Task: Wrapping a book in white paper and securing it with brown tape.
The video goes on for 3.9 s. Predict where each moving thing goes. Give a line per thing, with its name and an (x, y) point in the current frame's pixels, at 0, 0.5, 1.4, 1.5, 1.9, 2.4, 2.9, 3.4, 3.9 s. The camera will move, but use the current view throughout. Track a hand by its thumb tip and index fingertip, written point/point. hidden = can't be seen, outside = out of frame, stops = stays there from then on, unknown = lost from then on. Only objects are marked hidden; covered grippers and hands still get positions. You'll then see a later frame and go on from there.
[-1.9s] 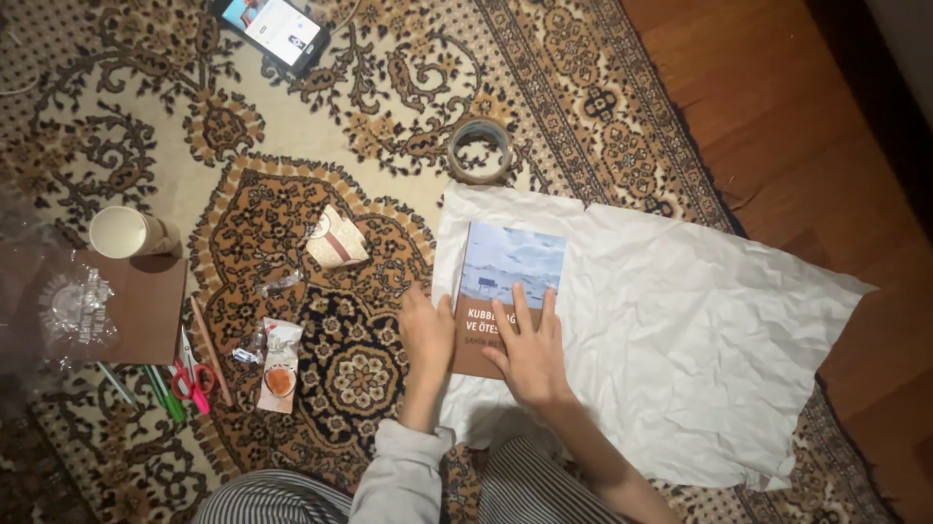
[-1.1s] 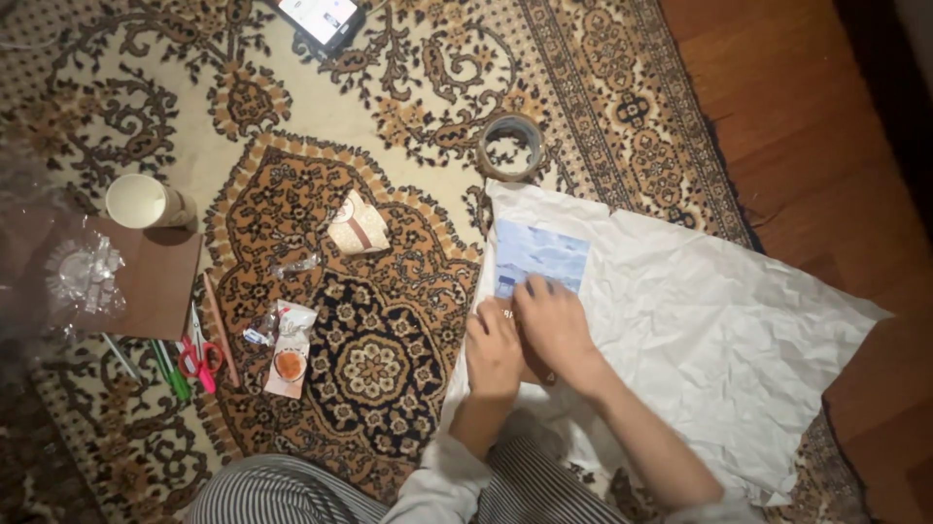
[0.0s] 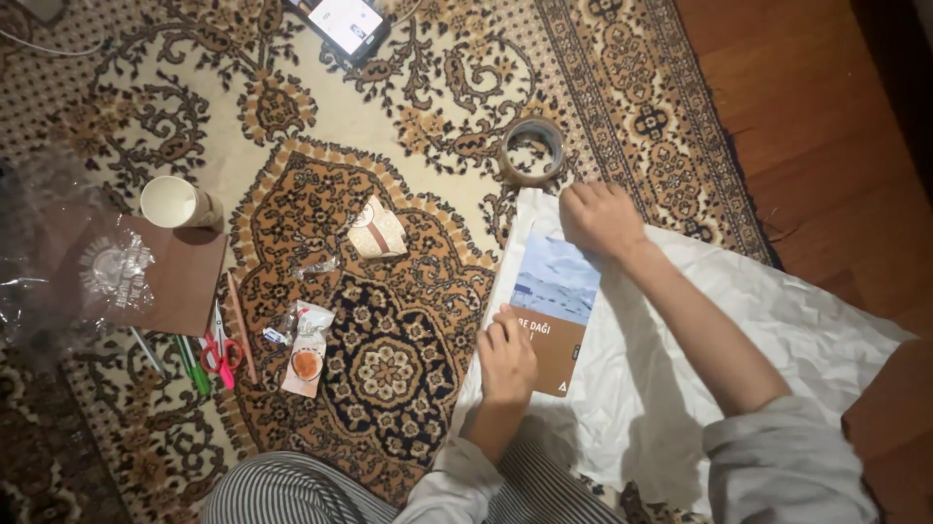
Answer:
left hand: (518, 333)/(502, 306) (531, 316)/(516, 301) (518, 277)/(520, 249) (519, 279)/(520, 250) (527, 282)/(523, 253) (526, 283)/(524, 255) (520, 276)/(524, 255) (521, 272)/(528, 248) (522, 273)/(525, 238)
right hand: (571, 212)/(568, 191) (544, 212)/(555, 202) (544, 217)/(536, 195) (544, 216)/(541, 196) (539, 220)/(544, 213) (538, 219)/(549, 200) (552, 232)/(544, 215) stops

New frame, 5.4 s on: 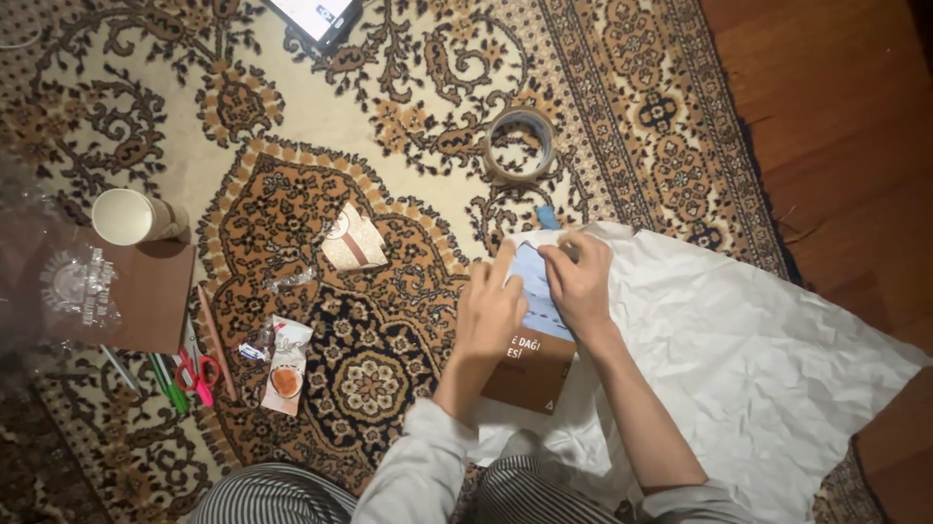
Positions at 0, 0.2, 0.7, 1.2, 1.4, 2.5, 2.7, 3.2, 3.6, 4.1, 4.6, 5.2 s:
crumpled white wrapping paper: (675, 371) (677, 371) (681, 371) (680, 372) (679, 376) (678, 377) (678, 376) (677, 385) (660, 394) (646, 393) stops
left hand: (518, 292)/(512, 285) (520, 276)/(517, 261) (502, 259)/(517, 225) (520, 253)/(520, 245) (517, 254)/(516, 247) (512, 267)/(514, 249) (506, 271)/(515, 245) (509, 287)/(515, 257) (513, 289)/(518, 260) (516, 290)/(528, 263) stops
right hand: (544, 257)/(545, 249) (544, 253)/(544, 246) (545, 249)/(556, 231) (549, 255)/(551, 251) (542, 262)/(546, 257) (535, 272)/(537, 263) (531, 277)/(533, 265) (536, 297)/(534, 272) (635, 301)/(628, 283) (710, 318)/(702, 293) (861, 386)/(858, 370) (854, 351)/(867, 337)

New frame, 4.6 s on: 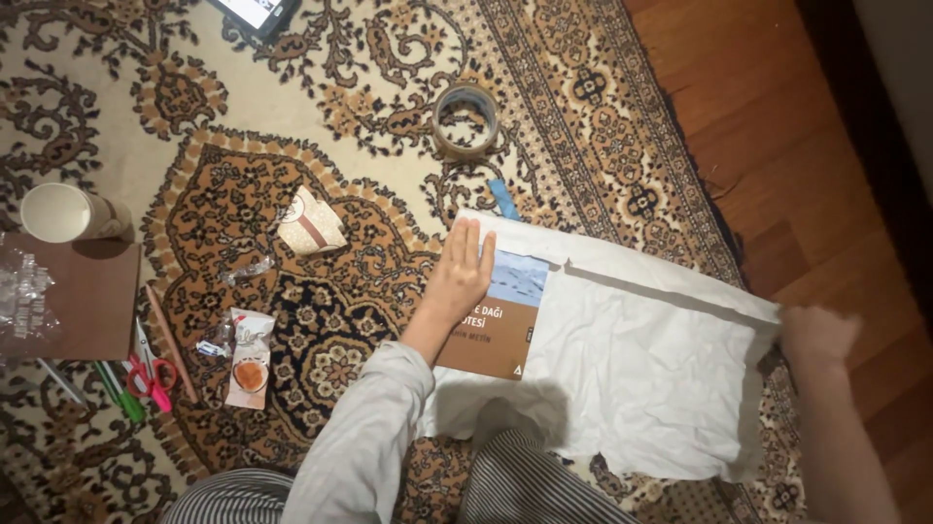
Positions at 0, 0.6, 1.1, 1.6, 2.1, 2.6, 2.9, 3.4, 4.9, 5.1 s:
left hand: (480, 259)/(486, 231) (481, 258)/(486, 232) (480, 259)/(484, 233) (477, 259)/(486, 234) (487, 272)/(478, 243) (420, 374)/(403, 349) (433, 370)/(429, 345) (425, 375)/(418, 358) (450, 398)/(441, 377) (456, 391)/(449, 369)
right hand: (790, 322)/(786, 308) (780, 291)/(790, 277) (536, 262)/(557, 210) (665, 303)/(697, 263) (479, 256)/(480, 221) (437, 289)/(448, 237) (444, 288)/(454, 239) (449, 283)/(456, 246) (456, 285)/(451, 257) (456, 286)/(450, 258)

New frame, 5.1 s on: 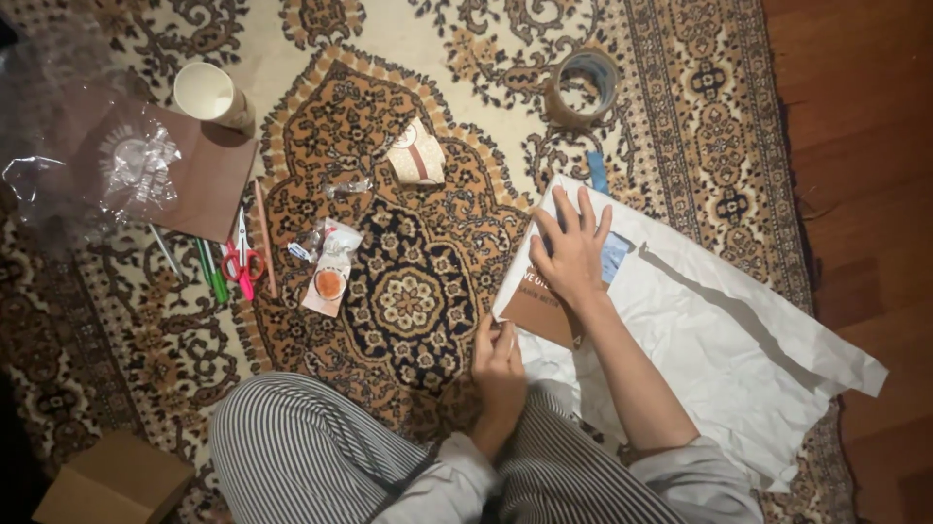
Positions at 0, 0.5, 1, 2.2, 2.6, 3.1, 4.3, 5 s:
left hand: (512, 342)/(509, 319) (518, 350)/(506, 334) (492, 372)/(500, 352) (483, 364)/(491, 346) (519, 369)/(493, 336) (518, 389)/(498, 347) (481, 367)/(495, 349) (494, 355)/(502, 333)

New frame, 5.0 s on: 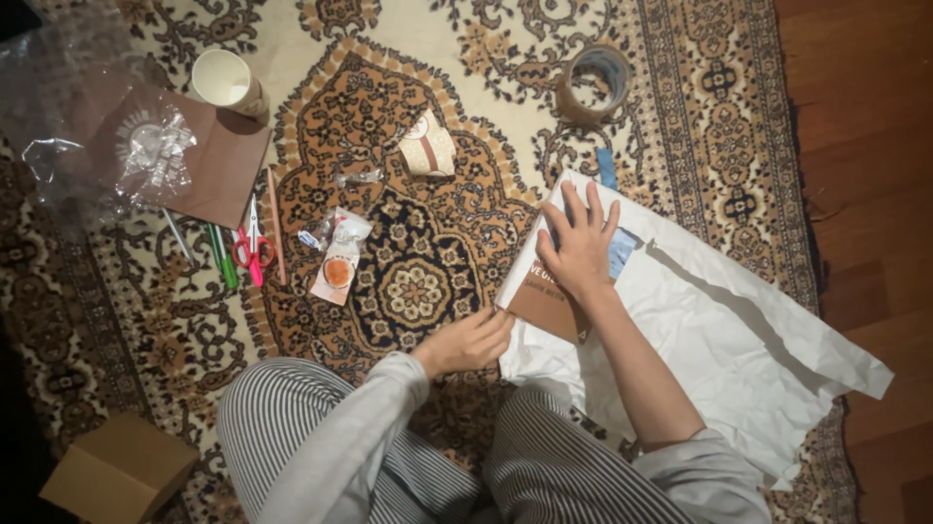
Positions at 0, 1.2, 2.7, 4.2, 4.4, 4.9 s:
left hand: (498, 347)/(507, 325) (537, 354)/(534, 340) (566, 304)/(554, 296) (509, 304)/(509, 298) (510, 305)/(509, 299) (508, 312)/(512, 307)
right hand: (542, 234)/(544, 208) (542, 234)/(545, 207) (568, 314)/(564, 220) (518, 379)/(534, 346) (511, 381)/(525, 336) (501, 383)/(500, 367)

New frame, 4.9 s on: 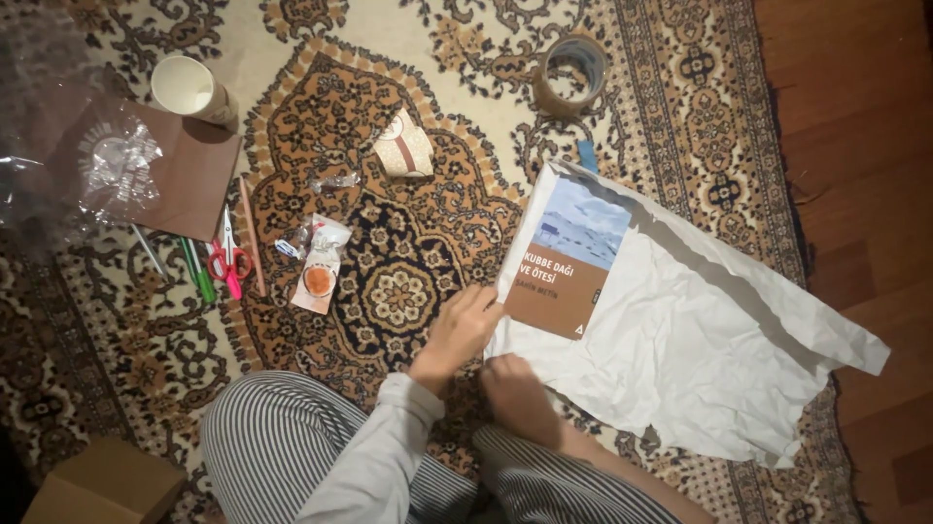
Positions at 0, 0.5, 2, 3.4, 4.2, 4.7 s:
left hand: (494, 318)/(498, 313) (496, 312)/(500, 288) (484, 317)/(491, 305) (502, 329)/(501, 316) (490, 335)/(491, 317) (486, 344)/(496, 326)
right hand: (492, 388)/(491, 373) (491, 394)/(492, 382) (491, 381)/(490, 366) (527, 330)/(553, 265) (501, 299)/(568, 263) (501, 300)/(568, 263)

